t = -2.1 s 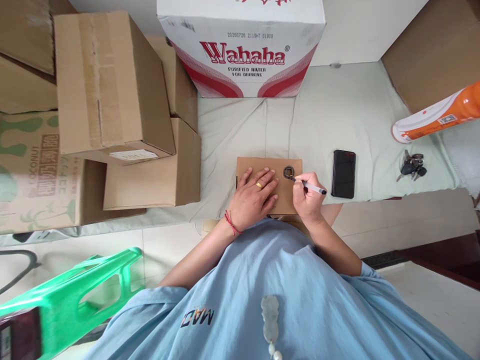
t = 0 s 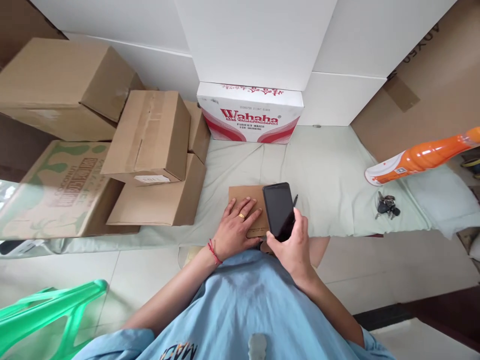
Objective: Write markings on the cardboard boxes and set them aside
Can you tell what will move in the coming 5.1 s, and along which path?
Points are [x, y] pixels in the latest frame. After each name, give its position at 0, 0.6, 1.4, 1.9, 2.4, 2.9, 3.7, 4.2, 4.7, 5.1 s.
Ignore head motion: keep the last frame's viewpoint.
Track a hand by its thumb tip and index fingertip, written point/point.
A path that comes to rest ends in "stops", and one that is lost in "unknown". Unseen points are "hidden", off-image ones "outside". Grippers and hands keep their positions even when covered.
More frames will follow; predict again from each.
small flat cardboard box with printed text: [255, 210] [255, 210] [258, 210] [254, 211] [307, 169] [345, 140] stops
black smartphone: [279, 210] [288, 207] [320, 211] stops
taped cardboard box with white label: [148, 138] [148, 138] [148, 138] [148, 138] [148, 138] [148, 138] [253, 196] [261, 197] [268, 194] [254, 193]
left hand: [260, 236]/[261, 211] [261, 236]/[261, 211] [258, 236]/[259, 213] [244, 239]/[241, 212] [232, 226]/[232, 217] [185, 191]/[94, 166] [252, 229]/[231, 202] [234, 224]/[245, 224] [251, 239]/[260, 225] [235, 217]/[248, 220]
right hand: [272, 230]/[293, 207] [278, 224]/[301, 205] [282, 215]/[284, 208] [275, 215]/[277, 212] unknown

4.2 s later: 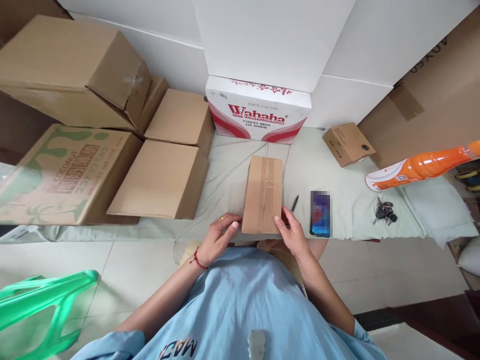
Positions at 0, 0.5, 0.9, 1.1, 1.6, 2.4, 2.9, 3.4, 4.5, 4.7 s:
taped cardboard box with white label: [263, 195] [271, 192] [257, 192] [248, 192] [270, 190] [269, 217] [262, 206] [278, 197] [267, 201] [267, 201]
left hand: [236, 221]/[245, 221] [253, 236]/[262, 223] [237, 214]/[248, 218] [236, 213]/[246, 215] [246, 227]/[241, 211] [264, 227]/[259, 182] [243, 210]/[249, 188] [246, 225]/[243, 183] [263, 240]/[265, 216] [262, 239]/[265, 224]
right hand: [276, 216]/[275, 205] [288, 214]/[285, 209] [278, 231]/[275, 211] [261, 243]/[254, 221] [277, 235]/[283, 204] [291, 209]/[287, 195] [291, 220]/[288, 199] [300, 230]/[309, 193] [295, 217]/[296, 205] [294, 218]/[291, 211]

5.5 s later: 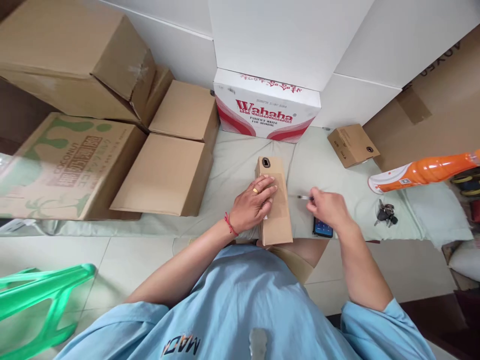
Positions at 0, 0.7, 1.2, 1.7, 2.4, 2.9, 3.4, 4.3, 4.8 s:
pen with black cap: [303, 197] [286, 161] [286, 160] [283, 161] [282, 160] [285, 161] [282, 162] [308, 198] [308, 198]
black smartphone: [323, 222] [323, 222] [323, 222] [323, 222] [323, 222] [323, 222] [323, 222] [322, 210] [324, 213]
left hand: [268, 199]/[278, 190] [268, 200]/[277, 190] [269, 200]/[273, 176] [270, 200]/[273, 176] [269, 200]/[273, 177] [269, 200]/[273, 178] [269, 200]/[273, 177] [280, 221]/[287, 206] [283, 229]/[292, 219]
right hand: [312, 202]/[310, 201] [272, 155]/[274, 154] [273, 158]/[272, 162] [271, 160]/[270, 165] [274, 157]/[272, 161] [276, 159]/[278, 165] [273, 158]/[273, 164] [312, 220]/[332, 214] [313, 220]/[333, 215]

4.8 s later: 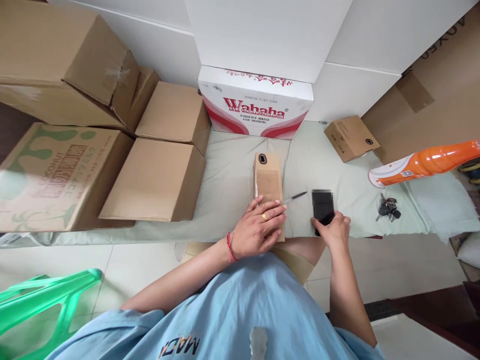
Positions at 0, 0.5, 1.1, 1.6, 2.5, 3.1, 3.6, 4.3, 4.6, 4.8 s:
black smartphone: [323, 210] [316, 201] [268, 187] [328, 209] [324, 210] stops
taped cardboard box with white label: [269, 195] [269, 195] [269, 195] [269, 195] [283, 197] [332, 143] [321, 138] [319, 136] [326, 137] [326, 136]
left hand: [278, 230]/[288, 219] [273, 236]/[276, 208] [259, 236]/[264, 216] [251, 229]/[251, 213] [248, 220]/[251, 206] [245, 216]/[249, 212] [245, 216]/[250, 214] stops
right hand: [313, 218]/[333, 212] [304, 211]/[322, 201] [257, 204]/[283, 183] [316, 215]/[337, 210] [298, 227]/[308, 207] [357, 159]/[357, 162] [320, 157]/[334, 150] [307, 161]/[307, 151] [316, 160]/[314, 152] [319, 160]/[314, 156]

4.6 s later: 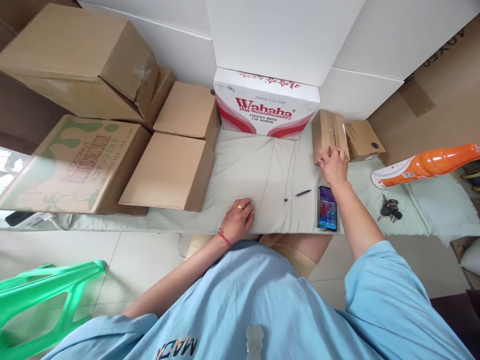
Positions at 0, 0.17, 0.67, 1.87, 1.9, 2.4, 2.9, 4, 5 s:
plain medium cardboard box: [168, 173] [168, 173] [174, 173] [247, 173] [253, 174] [274, 181] [257, 188] [264, 190] [265, 185]
left hand: [250, 211]/[256, 210] [250, 211]/[255, 211] [181, 195]/[168, 183] [210, 211]/[207, 188] [214, 214]/[211, 189] [239, 220]/[244, 202] [221, 201]/[221, 194] [209, 202]/[213, 207] [242, 241]/[239, 216]
right hand: [320, 160]/[318, 152] [322, 160]/[318, 156] [282, 176]/[278, 177] [280, 199]/[277, 195] [286, 197]/[281, 194] [322, 199]/[304, 196] [296, 224]/[299, 197] [306, 215]/[305, 208] [294, 219]/[294, 208]

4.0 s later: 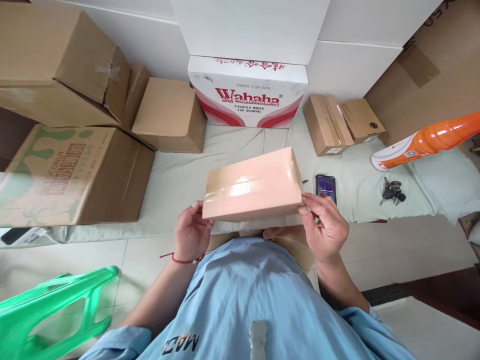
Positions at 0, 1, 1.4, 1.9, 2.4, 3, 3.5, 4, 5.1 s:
pen with black cap: [305, 181] [305, 181] [305, 181] [305, 181] [305, 181] [305, 181] [305, 181] [296, 186] [330, 179]
plain medium cardboard box: [253, 186] [254, 180] [246, 185] [249, 182] [254, 184] [245, 190] [267, 176] [243, 173] [244, 181]
left hand: [199, 203]/[203, 208] [230, 242]/[226, 216] [194, 201]/[205, 205] [206, 203]/[202, 213] [183, 208]/[193, 213] [154, 208]/[173, 205] [232, 216]/[231, 220] [214, 192]/[199, 149] [272, 208]/[273, 176]
right hand: [299, 208]/[297, 201] [290, 212]/[290, 200] [288, 218]/[288, 200] [272, 223]/[256, 214] [284, 213]/[288, 186] [282, 215]/[288, 183] [278, 224]/[260, 210] [303, 186]/[294, 185] [292, 163]/[297, 166]

